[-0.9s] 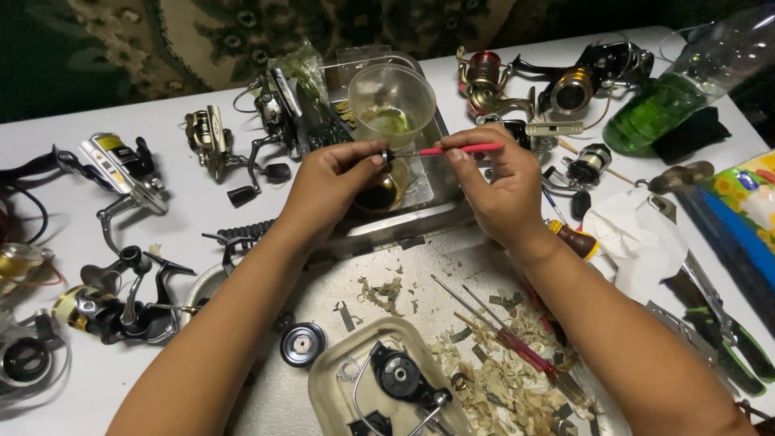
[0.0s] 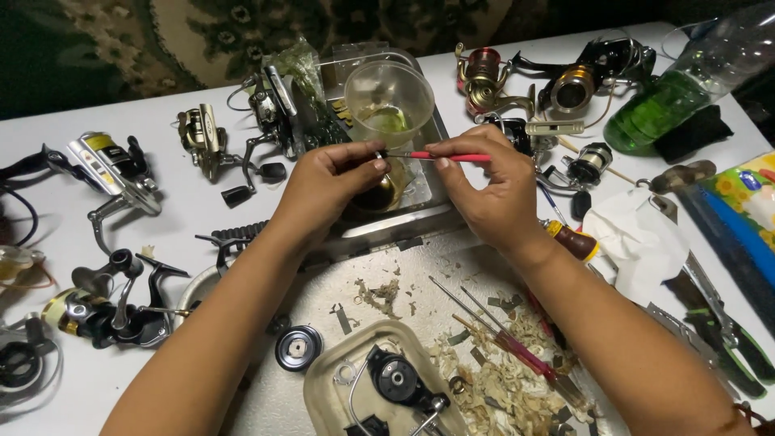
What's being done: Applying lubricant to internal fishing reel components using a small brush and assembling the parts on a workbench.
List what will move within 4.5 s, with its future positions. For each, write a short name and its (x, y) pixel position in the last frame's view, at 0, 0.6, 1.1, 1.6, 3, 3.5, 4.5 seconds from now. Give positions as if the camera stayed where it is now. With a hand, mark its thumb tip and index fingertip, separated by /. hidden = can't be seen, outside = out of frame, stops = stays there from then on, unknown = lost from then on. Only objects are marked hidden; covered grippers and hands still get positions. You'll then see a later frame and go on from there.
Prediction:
small red-handled brush: (438, 156) (455, 141) (451, 149) (452, 149) (442, 170) (441, 176) (443, 190)
small metal reel bearing: (380, 156) (388, 156) (388, 163) (391, 159) (389, 177) hidden hidden
left hand: (386, 166)/(380, 141) (378, 158)/(388, 142) (381, 156)/(392, 146) (385, 164)/(387, 143) (383, 171)/(390, 149) (383, 174)/(389, 154) (388, 172)/(396, 156)
right hand: (440, 158)/(432, 152) (465, 140)/(458, 130) (455, 152)/(451, 141) (458, 138)/(459, 142) (452, 180)/(444, 164) (451, 179)/(444, 167) (448, 256)/(427, 246)

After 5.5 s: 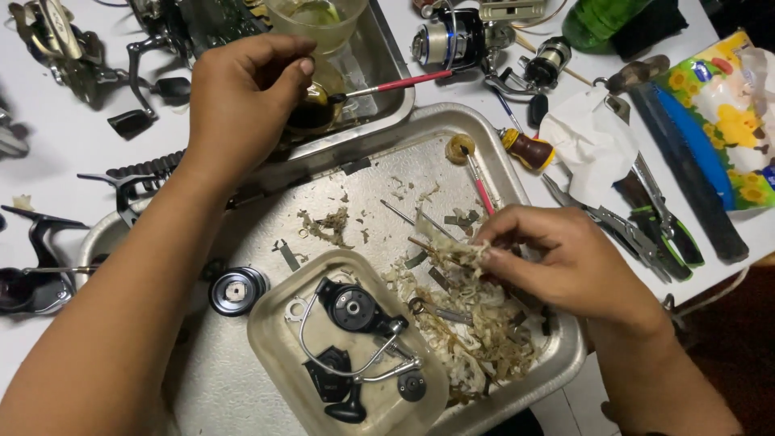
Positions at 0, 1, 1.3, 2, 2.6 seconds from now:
crumpled scrap of stained tissue: (466, 254) (372, 45) (305, 45) (334, 55) (337, 64)
left hand: (307, 64)/(313, 46) (308, 62)/(308, 25) (322, 67)/(326, 33) (328, 61)/(322, 32) (334, 76)/(332, 42)
right hand: (482, 258)/(475, 251) (378, 56)/(374, 2) (316, 59)/(308, 30) (336, 61)/(331, 41) (345, 71)/(343, 55)

